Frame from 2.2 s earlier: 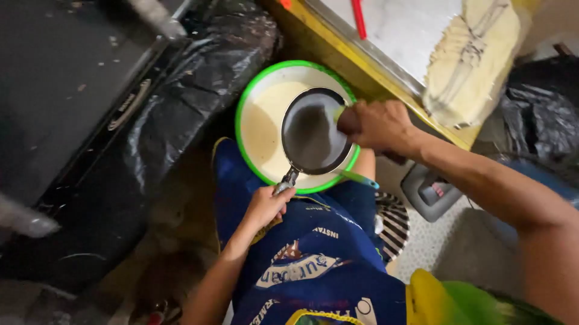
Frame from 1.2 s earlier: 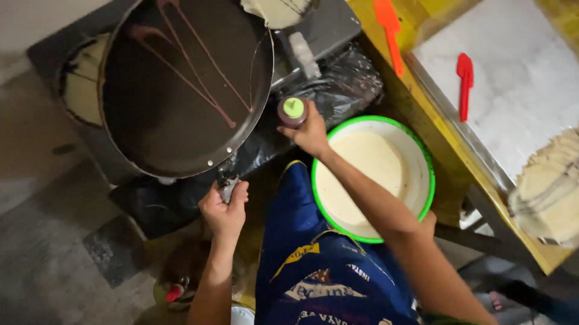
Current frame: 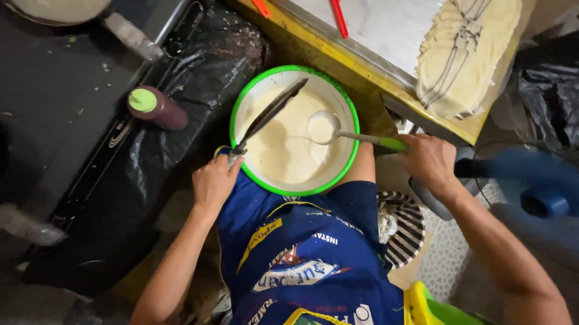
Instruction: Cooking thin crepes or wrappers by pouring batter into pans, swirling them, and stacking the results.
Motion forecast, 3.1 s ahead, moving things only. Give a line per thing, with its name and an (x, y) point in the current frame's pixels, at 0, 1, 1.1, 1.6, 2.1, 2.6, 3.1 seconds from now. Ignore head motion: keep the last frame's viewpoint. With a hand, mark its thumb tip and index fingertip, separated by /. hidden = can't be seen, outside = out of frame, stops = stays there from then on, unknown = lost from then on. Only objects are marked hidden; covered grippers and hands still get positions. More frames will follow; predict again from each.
small black frying pan: (273, 110) (255, 93) (254, 81) (306, 114) (300, 109) (294, 127) (286, 120)
ladle with green handle: (351, 135) (298, 91) (304, 104) (329, 105) (351, 99) (336, 165) (336, 171)
left hand: (243, 161)/(225, 169) (263, 160)/(270, 173) (273, 153)/(277, 164) (283, 161)/(276, 176) (272, 170)/(268, 184) (242, 178)/(233, 176) (243, 174)/(245, 181)
right hand: (398, 154)/(398, 140) (364, 128)/(353, 110) (368, 142)/(358, 125) (369, 145)/(370, 127) (388, 144)/(394, 126) (364, 178)/(356, 174) (351, 187)/(353, 163)

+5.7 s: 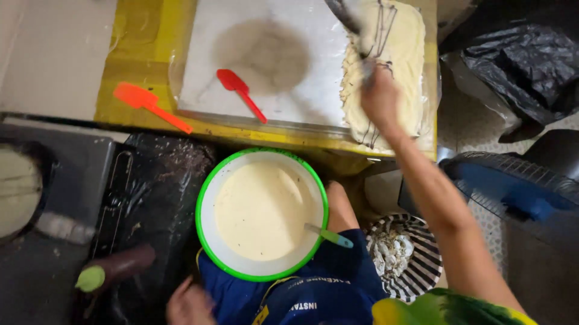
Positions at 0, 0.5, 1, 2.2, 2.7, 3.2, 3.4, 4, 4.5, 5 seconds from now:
small black frying pan: (348, 18) (59, 313) (122, 308) outside (142, 275) (231, 227) (229, 224) (209, 214) (204, 211) (248, 209)
chocolate squeeze bottle with green cap: (116, 268) (133, 265) (154, 260) (168, 248) (105, 273) stops
ladle with green handle: (326, 235) (326, 235) hidden hidden hidden (312, 203) (320, 203) (248, 215) (228, 217) (263, 198)
left hand: (208, 277)/(200, 266) outside outside outside outside (231, 293)/(224, 306) (223, 289)/(210, 299) (208, 268)/(217, 278) (231, 273)/(245, 276) (239, 255)/(247, 268)
right hand: (364, 84)/(366, 72) (167, 285)/(182, 282) (158, 267)/(155, 223) (172, 263)/(172, 223) (252, 245)/(239, 225) (344, 212)/(344, 211) (367, 205)/(362, 194) (320, 228)/(304, 215) (305, 231)/(284, 220) (321, 225)/(313, 205)

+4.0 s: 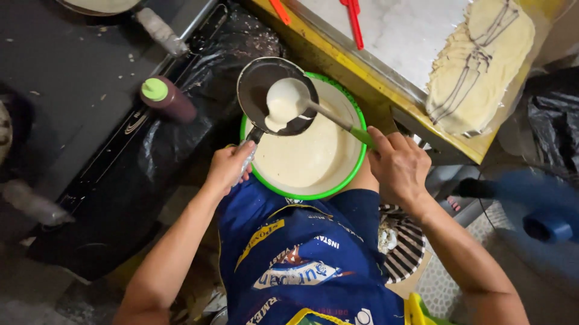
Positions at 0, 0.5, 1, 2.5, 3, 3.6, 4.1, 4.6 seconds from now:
small black frying pan: (277, 97) (266, 96) (310, 112) (291, 112) (303, 122) (289, 118) outside outside
small black frying pan: (101, 7) (101, 7) (101, 7) (101, 7) (101, 7) (101, 7) outside (416, 15)
ladle with green handle: (318, 110) (312, 94) (338, 102) (349, 149) (343, 177) (353, 184) stops
left hand: (252, 144)/(251, 159) (263, 163)/(270, 174) (284, 147)/(281, 164) (258, 174)/(241, 171) (255, 173)/(253, 163) (267, 170)/(259, 172) (202, 64)/(211, 79) (150, 27)/(164, 33)
right hand: (376, 151)/(372, 130) (372, 139)/(364, 118) (378, 149)/(381, 128) (378, 175)/(378, 164) (355, 190)/(351, 180) (204, 49)/(209, 31) outside (438, 108)/(418, 103)

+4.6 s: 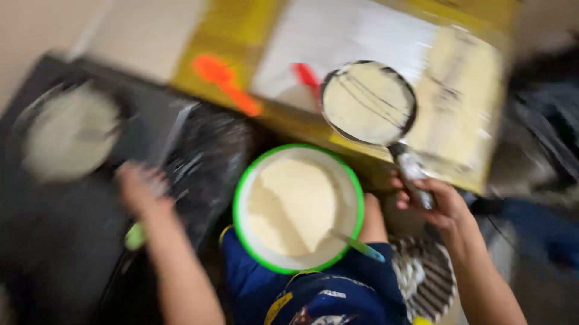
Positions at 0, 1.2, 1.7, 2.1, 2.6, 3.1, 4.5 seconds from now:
small black frying pan: (71, 132) (79, 156) stops
small black frying pan: (368, 103) (334, 59) (85, 324) (181, 263) (321, 222) (218, 215) (284, 214)
chocolate squeeze bottle with green cap: (138, 237) (138, 237) (138, 237) (239, 238) (364, 261) (312, 220) (174, 218)
ladle with green handle: (356, 245) (356, 245) (356, 245) (356, 245) (356, 245) (356, 245) (366, 208)
left hand: (124, 168)/(139, 166) (316, 237)/(296, 208) outside outside (313, 280)/(309, 292) (252, 294)/(251, 298) (260, 270)/(243, 277)
right hand: (417, 180)/(396, 172) (366, 157)/(362, 167) (171, 251)/(178, 198) (236, 242)/(244, 195) (366, 269)/(369, 236) (302, 231)/(311, 177) (415, 219)/(413, 208)

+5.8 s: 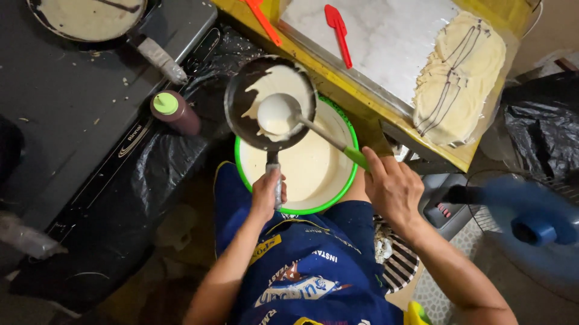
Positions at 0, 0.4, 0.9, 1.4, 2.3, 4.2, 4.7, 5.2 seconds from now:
small black frying pan: (31, 238) (31, 238) (31, 238) (31, 238) (31, 238) (516, 69) (477, 50) (467, 15)
small black frying pan: (271, 103) (304, 140) (316, 132) (281, 126) (286, 140) hidden hidden hidden
ladle with green handle: (313, 128) (330, 127) (352, 127) (351, 138) (335, 193) (345, 197) stops
left hand: (277, 170)/(284, 179) (280, 170)/(275, 184) (283, 191)/(280, 201) (257, 187)/(246, 192) (250, 189)/(249, 185) unknown
right hand: (372, 168)/(364, 149) (369, 167)/(371, 150) (386, 174)/(391, 156) (384, 179)/(388, 167) (348, 206)/(345, 187) (464, 132)/(475, 126) (466, 117)/(487, 94) (505, 61)/(513, 32)

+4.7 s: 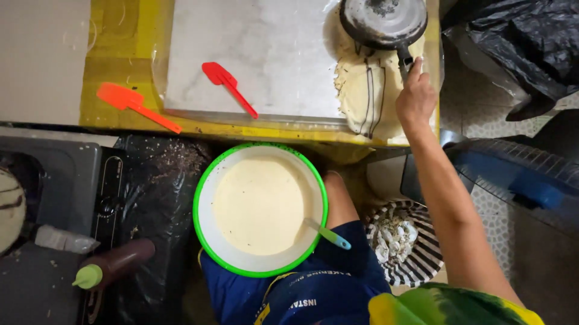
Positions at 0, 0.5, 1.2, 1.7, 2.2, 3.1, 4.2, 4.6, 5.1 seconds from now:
small black frying pan: (384, 18) (342, 3) outside outside (247, 246) outside (401, 236) (422, 248) (420, 252)
chocolate squeeze bottle with green cap: (116, 264) (116, 264) (129, 268) (141, 273) (290, 266) (65, 309) (172, 283) stops
red spatula: (228, 88) (228, 88) (228, 88) (228, 88) (228, 88) (228, 88) (432, 239) (438, 249) (436, 246)
right hand: (414, 88)/(422, 56) (416, 21)/outside (165, 290)/(175, 285) (149, 266)/(149, 222) (299, 268)/(299, 233) (118, 283)/(108, 248) (437, 258)/(436, 248) (436, 268)/(437, 260) (443, 266)/(443, 256)

